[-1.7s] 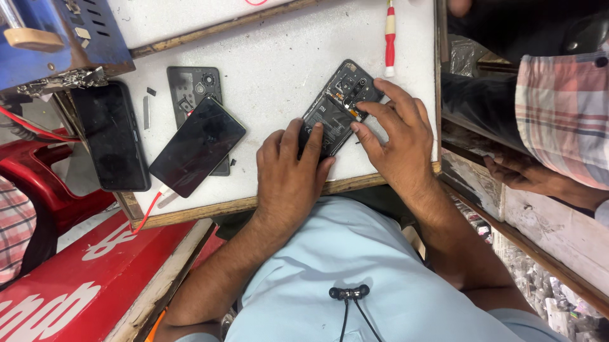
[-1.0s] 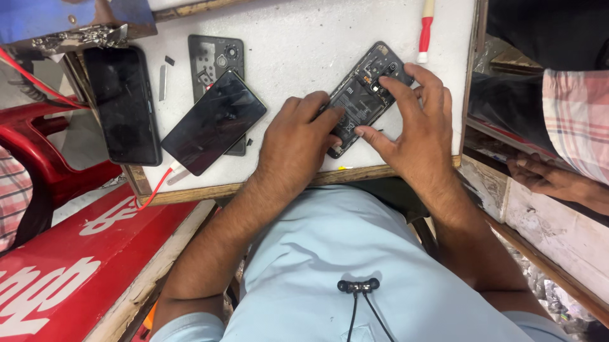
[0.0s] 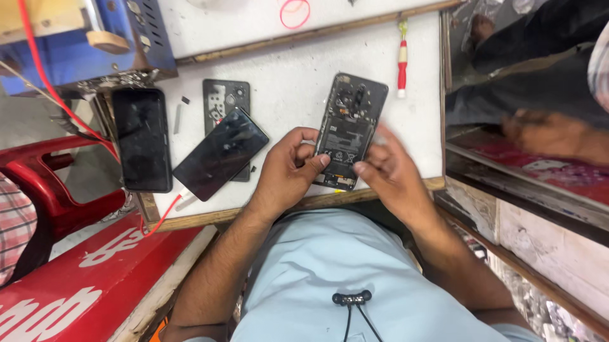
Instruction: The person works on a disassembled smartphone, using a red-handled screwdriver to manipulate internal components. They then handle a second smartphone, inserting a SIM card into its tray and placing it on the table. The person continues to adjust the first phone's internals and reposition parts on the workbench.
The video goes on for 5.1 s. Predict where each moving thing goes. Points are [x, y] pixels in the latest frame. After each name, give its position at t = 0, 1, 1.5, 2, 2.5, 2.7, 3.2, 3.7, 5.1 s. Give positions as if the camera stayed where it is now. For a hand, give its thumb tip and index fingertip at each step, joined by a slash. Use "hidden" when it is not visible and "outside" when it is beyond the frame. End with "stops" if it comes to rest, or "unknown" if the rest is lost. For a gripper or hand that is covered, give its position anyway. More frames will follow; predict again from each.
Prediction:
opened black smartphone with exposed battery: [349, 131] [347, 146] [351, 145] [355, 139] [340, 158] [344, 162] [346, 163] [345, 165] [342, 161]
left hand: [328, 160]/[327, 142] [340, 140]/[339, 126] [347, 140]/[344, 124] [333, 171]/[333, 148] [332, 157]/[330, 146] [339, 163]/[337, 155] [337, 161]/[336, 149] [338, 158]/[338, 153] [304, 176]/[287, 137]
right hand: [358, 167]/[367, 122] [366, 138]/[355, 132] [361, 144]/[357, 124] [352, 159]/[355, 128] [343, 176]/[340, 146] [356, 159]/[356, 134] [356, 159]/[360, 127] [354, 159]/[358, 137] [367, 150]/[371, 148]

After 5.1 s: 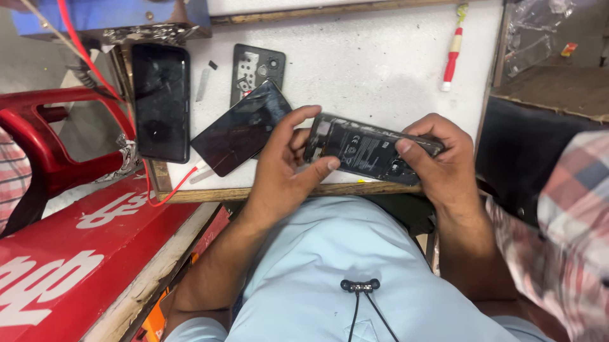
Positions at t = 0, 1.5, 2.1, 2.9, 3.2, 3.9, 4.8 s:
opened black smartphone with exposed battery: [371, 150] [389, 120] [391, 125] stops
left hand: [333, 162]/[319, 118] outside outside outside outside outside outside
right hand: [398, 142]/[402, 140] [433, 114]/[430, 106] [436, 110]/[432, 102] [456, 75]/[465, 58] [456, 79]/[462, 62] [457, 78]/[462, 62] [456, 79]/[458, 66]

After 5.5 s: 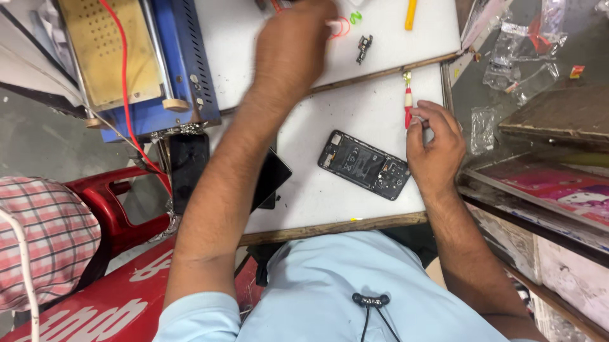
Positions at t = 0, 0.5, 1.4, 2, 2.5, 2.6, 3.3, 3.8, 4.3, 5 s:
bunch of colorful rubber bands: [337, 28] [332, 27] [295, 31] [327, 44] [289, 65] [284, 66] [240, 75] stops
yellow rubber band: hidden hidden hidden hidden hidden hidden [287, 142] [287, 142] [287, 142] [336, 169]
left hand: [329, 43]/[336, 27] [303, 35]/[323, 11] [288, 31]/[285, 9] [314, 34]/[322, 28] [272, 59]/[277, 43] [243, 68]/[243, 50] [354, 168]/[356, 133] [349, 202]/[338, 171] [353, 202]/[337, 163] [292, 140]/[294, 137]
right hand: [417, 122]/[414, 110] [415, 123]/[413, 113] [412, 122]/[411, 113] [412, 122]/[410, 113] [415, 121]/[411, 112] [413, 123]/[410, 114] [377, 192]/[378, 159] [363, 165]/[365, 139] [359, 176]/[363, 144] [398, 161]/[397, 137]

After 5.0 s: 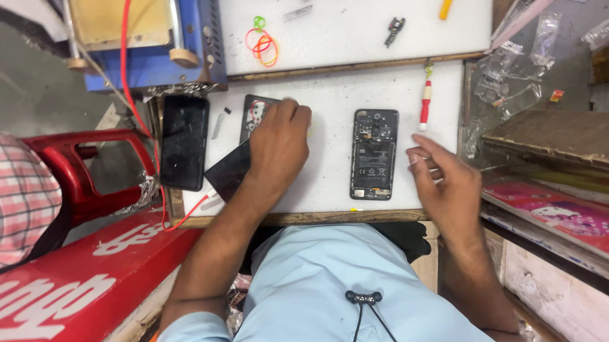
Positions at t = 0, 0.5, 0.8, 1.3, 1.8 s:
opened black smartphone with exposed battery: [374, 154] [374, 154] [376, 155] [390, 179] [355, 161]
yellow rubber band: [347, 159] [390, 188] [413, 165] [416, 163] [351, 163]
left hand: [305, 122]/[307, 120] [348, 186]/[354, 173] [372, 152]/[361, 105] [385, 185]/[395, 152] [348, 167]/[333, 140]
right hand: [413, 157]/[416, 133] [429, 198]/[414, 195] [394, 191]/[409, 154] [384, 188]/[424, 131] [371, 199]/[372, 164]

